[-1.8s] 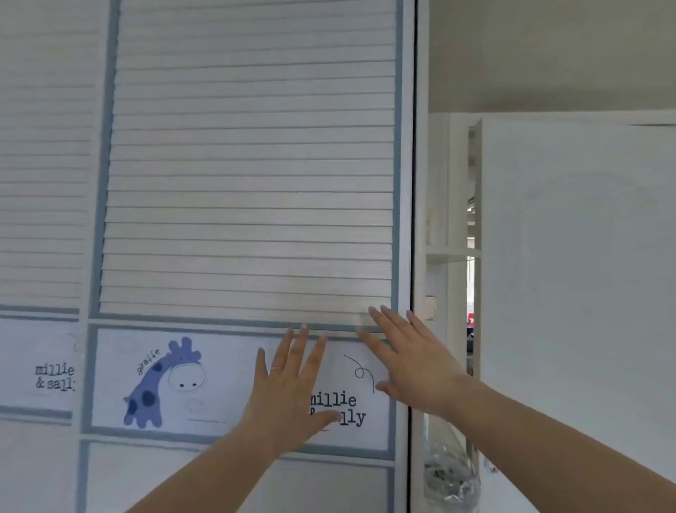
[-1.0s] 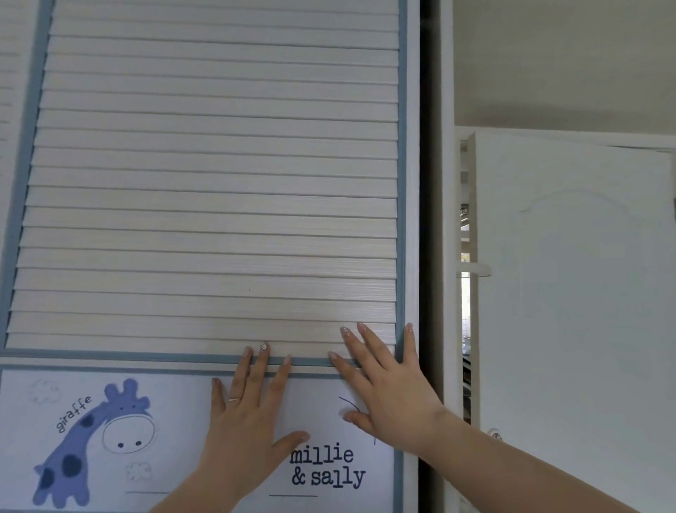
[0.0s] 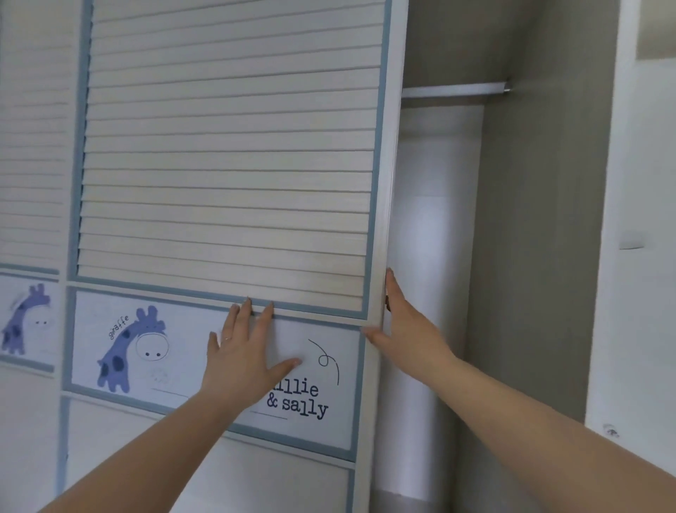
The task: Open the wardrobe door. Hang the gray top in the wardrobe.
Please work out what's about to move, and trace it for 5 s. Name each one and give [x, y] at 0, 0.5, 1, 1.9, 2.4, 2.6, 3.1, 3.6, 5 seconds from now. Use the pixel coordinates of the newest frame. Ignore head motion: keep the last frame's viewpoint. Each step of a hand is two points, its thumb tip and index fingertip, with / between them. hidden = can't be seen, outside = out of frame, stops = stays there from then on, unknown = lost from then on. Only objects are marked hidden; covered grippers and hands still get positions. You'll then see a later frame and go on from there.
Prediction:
white louvered sliding wardrobe door: [222, 227] [165, 232] [112, 226] [72, 233] [53, 233] stops
left hand: [300, 354]/[265, 298] [311, 349]/[273, 289] [228, 332]/[203, 285] [183, 328]/[169, 280] [126, 362]/[96, 331] [13, 440]/outside unknown
right hand: [358, 325]/[387, 264] [277, 313]/[309, 258] [202, 306]/[230, 257] [164, 304]/[186, 258] [123, 342]/[125, 294] [26, 400]/[31, 331] unknown

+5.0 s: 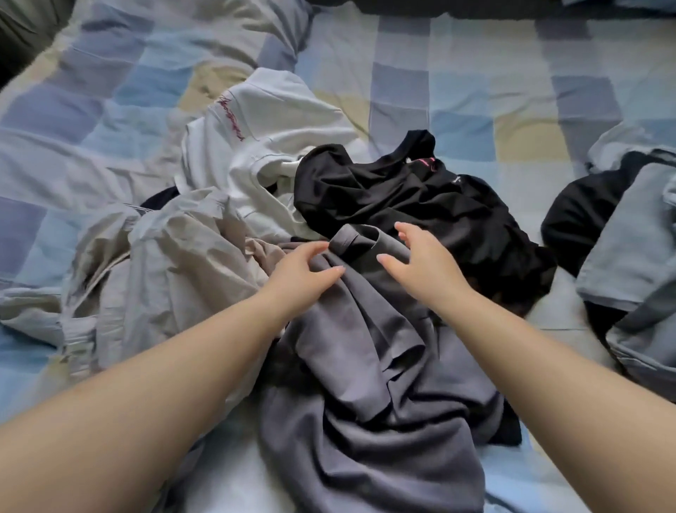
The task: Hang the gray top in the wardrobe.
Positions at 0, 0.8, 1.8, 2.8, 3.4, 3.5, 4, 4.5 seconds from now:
left hand: [343, 269]/[331, 243] [368, 204]/[362, 205] unknown
right hand: [379, 254]/[395, 223] [369, 225]/[395, 213] unknown

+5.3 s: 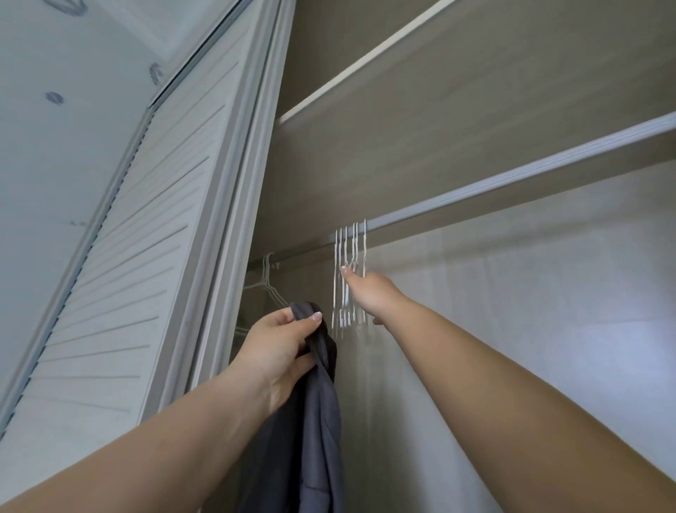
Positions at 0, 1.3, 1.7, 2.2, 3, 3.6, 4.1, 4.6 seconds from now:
dark gray top: [301, 434] outside outside hidden hidden hidden hidden hidden
white wire hanger: [364, 280] [440, 308] outside hidden hidden hidden outside hidden
left hand: [322, 314]/[326, 314] [360, 391]/[343, 410] [340, 498]/[355, 494] outside outside outside outside outside
right hand: [345, 263]/[358, 283] [517, 302]/[490, 308] outside unknown

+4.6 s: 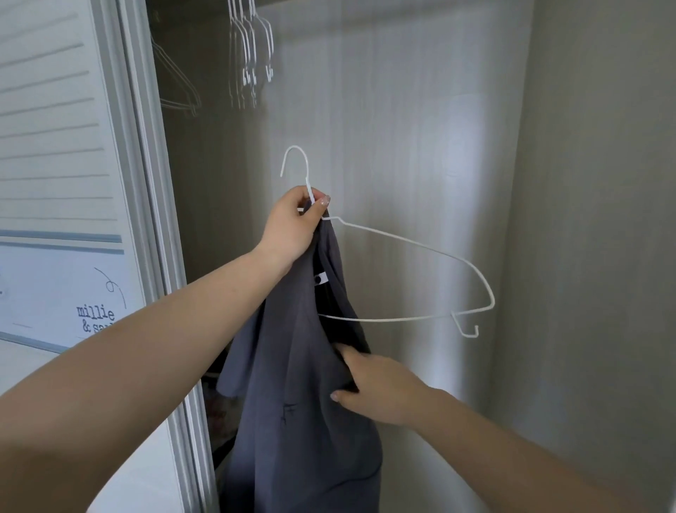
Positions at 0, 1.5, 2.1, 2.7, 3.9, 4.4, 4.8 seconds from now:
dark gray top: [301, 402] [362, 402] [376, 417] [401, 422] [466, 257] [500, 150] [517, 95]
white wire hanger: [354, 264] [317, 259] [371, 259] [392, 240] [442, 71] outside outside
left hand: [320, 199]/[325, 205] [303, 252]/[310, 244] [363, 251]/[355, 241] [333, 258]/[322, 270] [418, 107]/[396, 110] outside outside
right hand: [331, 392]/[337, 356] [440, 303]/[463, 309] [428, 294]/[398, 299] [459, 272]/[426, 264] [513, 128]/[494, 125] outside/[515, 16] outside

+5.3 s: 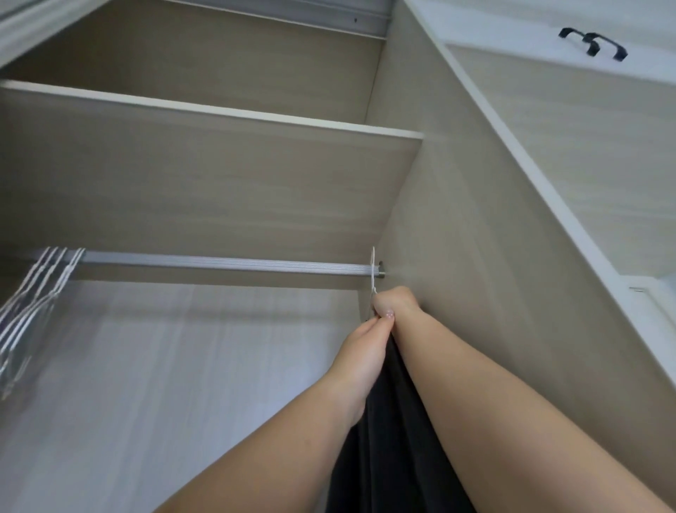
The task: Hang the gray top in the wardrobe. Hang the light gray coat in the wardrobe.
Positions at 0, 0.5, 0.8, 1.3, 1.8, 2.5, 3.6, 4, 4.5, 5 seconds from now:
dark gray top: [391, 444] [402, 470] [407, 504] outside outside hidden hidden hidden hidden hidden
white wire hanger: [374, 288] [372, 307] [372, 309] [383, 295] hidden hidden hidden hidden hidden hidden
left hand: [392, 313]/[406, 318] [401, 332]/[410, 339] [361, 356]/[367, 354] [183, 477]/[204, 476] unknown
right hand: [382, 307]/[379, 312] [384, 311]/[380, 319] [351, 292]/[350, 287] [218, 367]/[224, 396] unknown

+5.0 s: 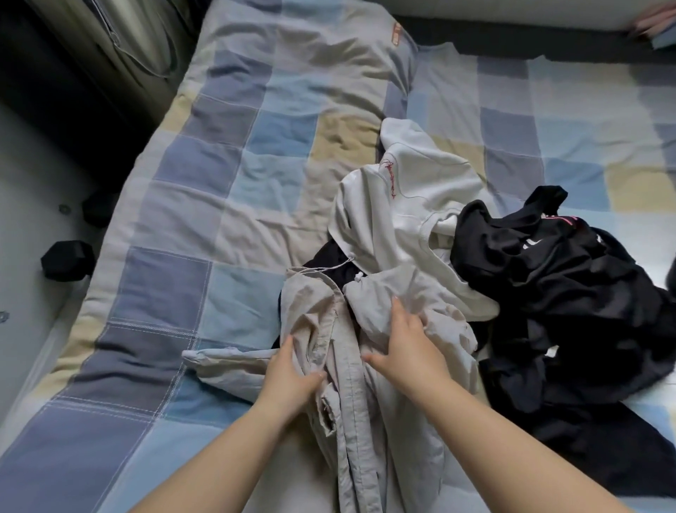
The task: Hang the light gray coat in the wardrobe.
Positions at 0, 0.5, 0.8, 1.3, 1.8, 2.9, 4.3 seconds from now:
light gray coat: [370, 381] [388, 404] [476, 411] hidden hidden hidden hidden
left hand: [323, 374]/[297, 337] [363, 351]/[335, 296] [472, 351]/[454, 273] unknown
right hand: [363, 349]/[396, 292] [462, 335]/[447, 321] [644, 283]/[571, 254] unknown

